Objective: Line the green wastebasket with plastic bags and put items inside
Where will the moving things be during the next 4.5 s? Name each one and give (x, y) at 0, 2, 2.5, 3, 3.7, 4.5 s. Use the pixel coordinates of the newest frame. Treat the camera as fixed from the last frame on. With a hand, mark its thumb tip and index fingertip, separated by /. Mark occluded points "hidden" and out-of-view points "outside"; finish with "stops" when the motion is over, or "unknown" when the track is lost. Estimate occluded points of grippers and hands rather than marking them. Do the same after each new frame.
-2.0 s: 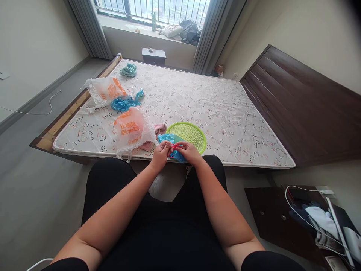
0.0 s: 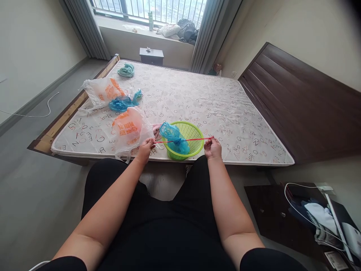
blue plastic bag with red drawstring: (174, 139) (149, 142) (89, 115) (94, 134) stops
right hand: (211, 134)/(212, 138) (144, 179)/(141, 173) (152, 161)/(146, 157) (150, 168)/(145, 169) (153, 169)/(152, 166) (156, 179)/(156, 174)

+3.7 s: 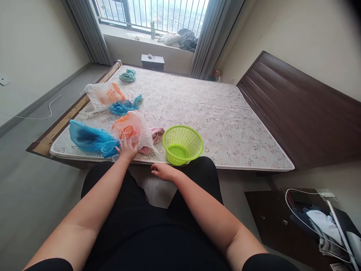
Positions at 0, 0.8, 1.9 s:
left hand: (138, 146)/(131, 140) (146, 152)/(146, 148) (140, 152)/(139, 144)
right hand: (152, 173)/(150, 170) (154, 184)/(154, 178) (151, 185)/(151, 180)

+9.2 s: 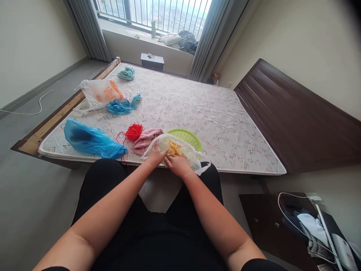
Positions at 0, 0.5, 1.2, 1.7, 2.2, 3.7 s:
white plastic bag with orange print: (176, 150) (173, 149) (170, 153) (168, 160) (167, 165) (168, 164)
green plastic wastebasket: (185, 143) (185, 143) (170, 154) (168, 163) (167, 168) (168, 167)
left hand: (167, 150)/(159, 139) (158, 152)/(156, 142) (156, 144)/(153, 139) (159, 144)/(156, 146) (160, 145)/(161, 142) (162, 144)/(155, 148)
right hand: (165, 161)/(165, 155) (180, 150)/(179, 148) (184, 145)/(186, 143) (184, 146)/(183, 145) (179, 151)/(178, 143) (181, 150)/(181, 143)

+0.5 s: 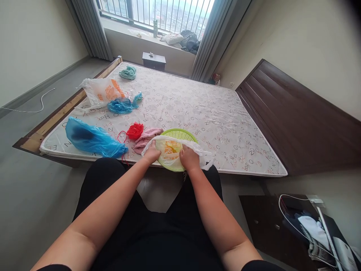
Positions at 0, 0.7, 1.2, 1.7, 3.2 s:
white plastic bag with orange print: (174, 149) (171, 153) (169, 160) (168, 165) (169, 164)
green plastic wastebasket: (177, 149) (172, 154) (170, 162) (168, 168) (169, 167)
left hand: (159, 152)/(157, 141) (157, 144)/(155, 139) (160, 143)/(158, 145) (161, 144)/(162, 142) (163, 144)/(156, 147)
right hand: (181, 150)/(180, 148) (185, 145)/(187, 143) (186, 146)/(184, 145) stops

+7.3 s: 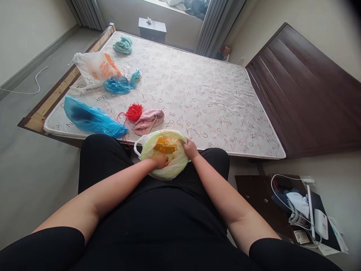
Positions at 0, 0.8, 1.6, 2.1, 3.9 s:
white plastic bag with orange print: (164, 151) (164, 152) (165, 151) (164, 152) (163, 121)
green plastic wastebasket: (164, 154) (164, 155) (166, 153) (164, 152) (163, 122)
left hand: (171, 163)/(166, 164) (170, 164)/(165, 157) (175, 155)/(174, 146) (174, 153)/(174, 144) (151, 124)/(153, 125)
right hand: (181, 141)/(179, 138) (180, 141)/(178, 138) (181, 139)/(179, 137) (180, 139)/(178, 136) (184, 118)/(184, 115)

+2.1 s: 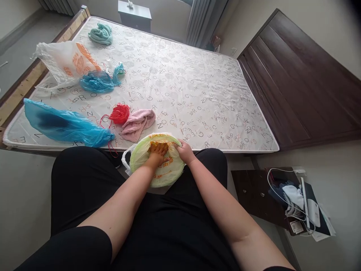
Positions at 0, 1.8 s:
white plastic bag with orange print: (157, 158) (153, 125)
green plastic wastebasket: (157, 160) (154, 126)
left hand: (169, 158)/(168, 147) (139, 129)/(142, 129)
right hand: (174, 144)/(171, 140) (177, 121)/(177, 116)

